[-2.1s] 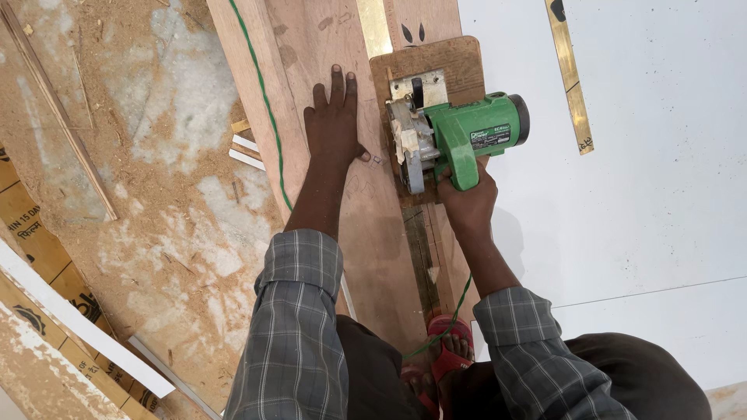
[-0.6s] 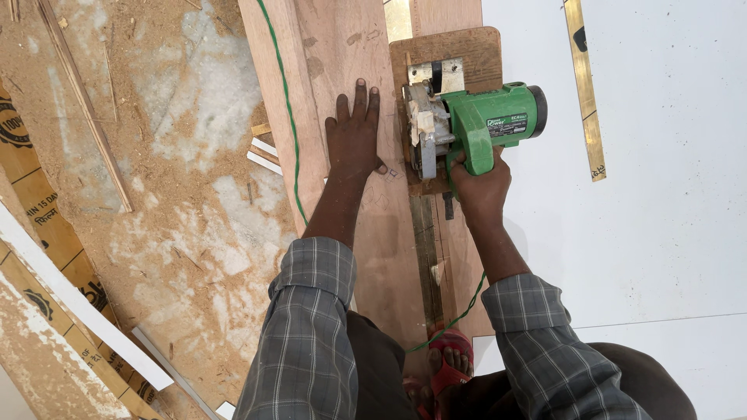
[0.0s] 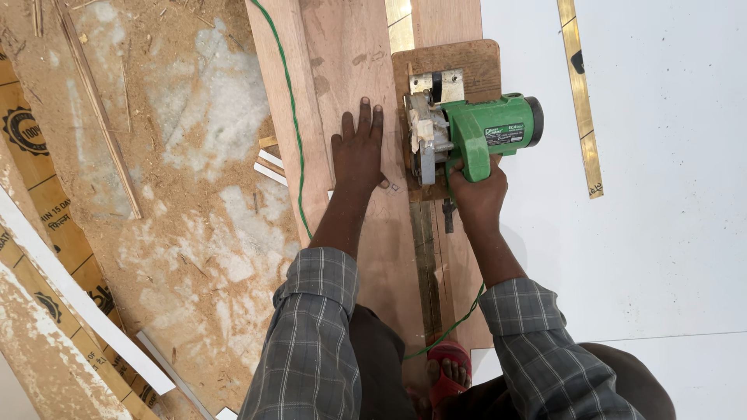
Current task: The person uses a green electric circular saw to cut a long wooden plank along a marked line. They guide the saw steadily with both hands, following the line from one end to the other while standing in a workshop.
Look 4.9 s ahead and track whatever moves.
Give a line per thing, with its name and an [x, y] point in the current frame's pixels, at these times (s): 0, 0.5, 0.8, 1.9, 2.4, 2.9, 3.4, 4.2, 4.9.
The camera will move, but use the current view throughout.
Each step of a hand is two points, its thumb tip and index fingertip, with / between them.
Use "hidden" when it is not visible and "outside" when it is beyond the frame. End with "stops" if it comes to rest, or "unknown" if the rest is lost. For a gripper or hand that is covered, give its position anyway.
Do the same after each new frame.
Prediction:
green circular saw: [465, 131] [463, 118] [461, 113] [459, 91] [458, 80] [457, 67] [457, 37] [457, 19] [457, 7]
left hand: [381, 185]/[377, 106] [382, 185]/[377, 105] [383, 186]/[377, 106] [381, 79]/outside stops
right hand: [455, 170]/[458, 167] [453, 160]/[458, 157] [453, 156]/[458, 152] [452, 143]/[453, 135] [450, 133]/[452, 126] [449, 116]/[451, 110] [446, 85]/[451, 85] [444, 66]/[451, 64] [446, 56]/[451, 51]

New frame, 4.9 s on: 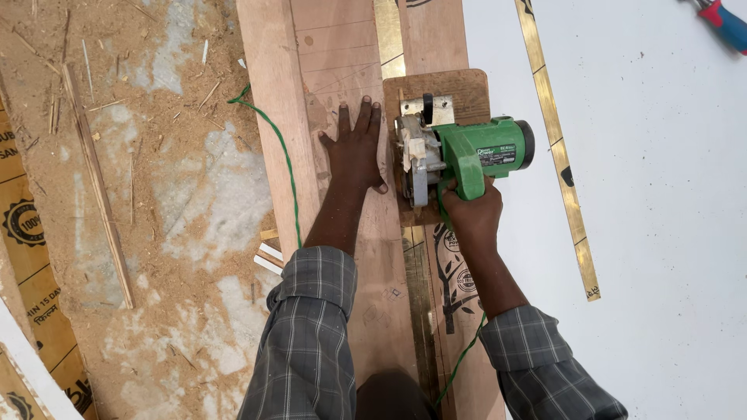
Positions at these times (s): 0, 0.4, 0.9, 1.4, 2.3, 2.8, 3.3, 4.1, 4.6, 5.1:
green circular saw: [458, 149] [461, 146] [459, 134] [457, 109] [454, 94] [456, 84] [451, 78] [455, 70] stops
green power cord: [291, 173] [291, 173] [291, 173] [291, 173] [291, 173] [291, 173] [291, 173] [297, 242] [294, 266] [299, 181]
left hand: [380, 193]/[376, 104] [383, 190]/[378, 106] [381, 189]/[377, 105] [381, 191]/[377, 104] [382, 192]/[376, 104] [382, 189]/[376, 100] [382, 191]/[374, 101] [458, 291]/[438, 275] [482, 318]/[464, 318] [276, 180]/[259, 183]
right hand: [447, 191]/[453, 186] [449, 184]/[456, 175] [446, 167]/[452, 159] [445, 144]/[450, 136] [441, 127]/[447, 117] [442, 122]/[447, 113] [440, 115]/[446, 105] [440, 109]/[447, 104] [436, 109]/[443, 101] [430, 107]/[441, 101]

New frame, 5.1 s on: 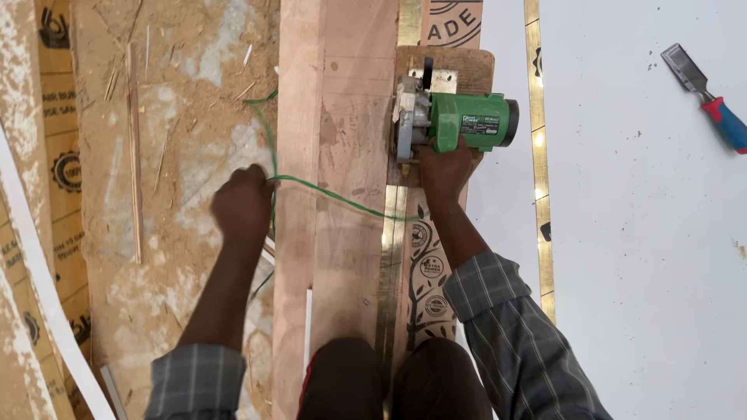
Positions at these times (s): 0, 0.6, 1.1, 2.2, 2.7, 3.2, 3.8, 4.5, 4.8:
green circular saw: [448, 120] [446, 108] [446, 102] [449, 84] [450, 70] [451, 65] [453, 61] [454, 54] [453, 50]
green power cord: [306, 184] [229, 151] stops
left hand: [278, 185]/[262, 184] [384, 66]/[379, 31] [384, 46]/[379, 11] [382, 47]/[383, 9] [384, 47]/[383, 8] [379, 35]/[383, 14] [379, 20]/outside [382, 16]/outside [380, 1]/outside
right hand: [422, 149]/[433, 145] [429, 144]/[436, 140] [427, 145]/[430, 143] [429, 125]/[433, 122] [430, 110]/[435, 109] [432, 107]/[436, 104] [433, 106]/[438, 102] [433, 96]/[439, 95] [433, 92]/[438, 90]

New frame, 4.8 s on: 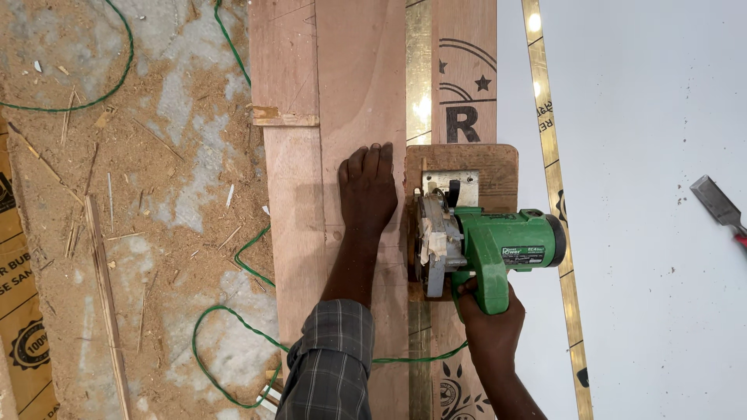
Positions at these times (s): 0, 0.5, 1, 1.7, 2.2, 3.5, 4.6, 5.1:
green circular saw: [479, 238] [480, 228] [481, 219] [481, 197] [482, 190] [479, 178] [482, 163] [479, 159]
left hand: [384, 170]/[386, 146] [384, 161]/[389, 123] [395, 158]/[388, 119] [394, 156]/[389, 117] [394, 153]/[388, 117] [396, 153]/[390, 116] [393, 133]/[394, 32] [392, 134]/[394, 31]
right hand: [461, 292]/[467, 288] [464, 286]/[467, 279] [462, 272]/[468, 268] [463, 252]/[470, 249] [463, 246]/[468, 242] [464, 239]/[468, 230] [465, 222]/[470, 213] [466, 215]/[475, 198]

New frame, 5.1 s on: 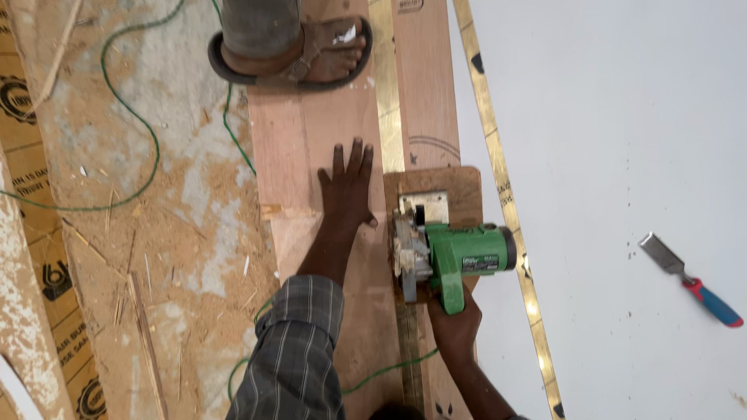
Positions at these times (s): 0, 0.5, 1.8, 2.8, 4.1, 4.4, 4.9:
green circular saw: [442, 250] [441, 243] [442, 224] [441, 208] [438, 192] [439, 190] [439, 182]
left hand: [373, 226]/[368, 149] [375, 227]/[369, 147] [373, 227]/[368, 146] [373, 226]/[368, 145] [373, 218]/[368, 143] [373, 219]/[368, 143] [371, 210]/[368, 143]
right hand: [434, 298]/[442, 282] [433, 291]/[439, 276] [430, 270]/[436, 264] [429, 255]/[434, 248] [429, 241]/[434, 234] [429, 238]/[434, 229] [429, 231]/[434, 224]

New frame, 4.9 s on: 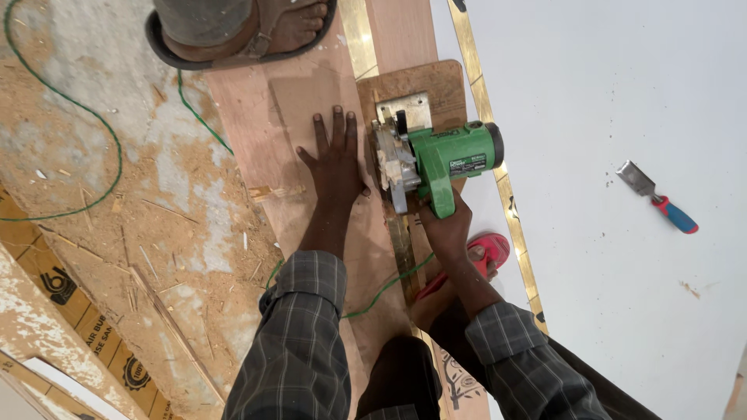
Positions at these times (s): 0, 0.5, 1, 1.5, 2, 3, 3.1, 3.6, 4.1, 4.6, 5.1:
green circular saw: [430, 153] [429, 150] [428, 148] [430, 144] [430, 145] [429, 139] [429, 136] [427, 126] [426, 116] [427, 108] [424, 110]
green power cord: [383, 288] [383, 288] [383, 288] [383, 288] [383, 288] [305, 150] [325, 155] [339, 167] stops
left hand: [362, 182]/[350, 114] [365, 181]/[350, 109] [369, 187]/[349, 113] [368, 189]/[350, 110] [367, 194]/[345, 133] [275, 117]/[282, 78] [312, 140]/[313, 78] [313, 137]/[317, 78] [309, 131]/[315, 84] outside outside
right hand: [424, 204]/[428, 196] [423, 202]/[428, 190] [426, 200]/[430, 189] [425, 195]/[428, 178] [424, 189]/[429, 177] [419, 180]/[426, 170] [420, 179]/[425, 169] [420, 173]/[426, 160] [420, 169]/[427, 151] [419, 162]/[423, 155] [419, 164]/[424, 146]

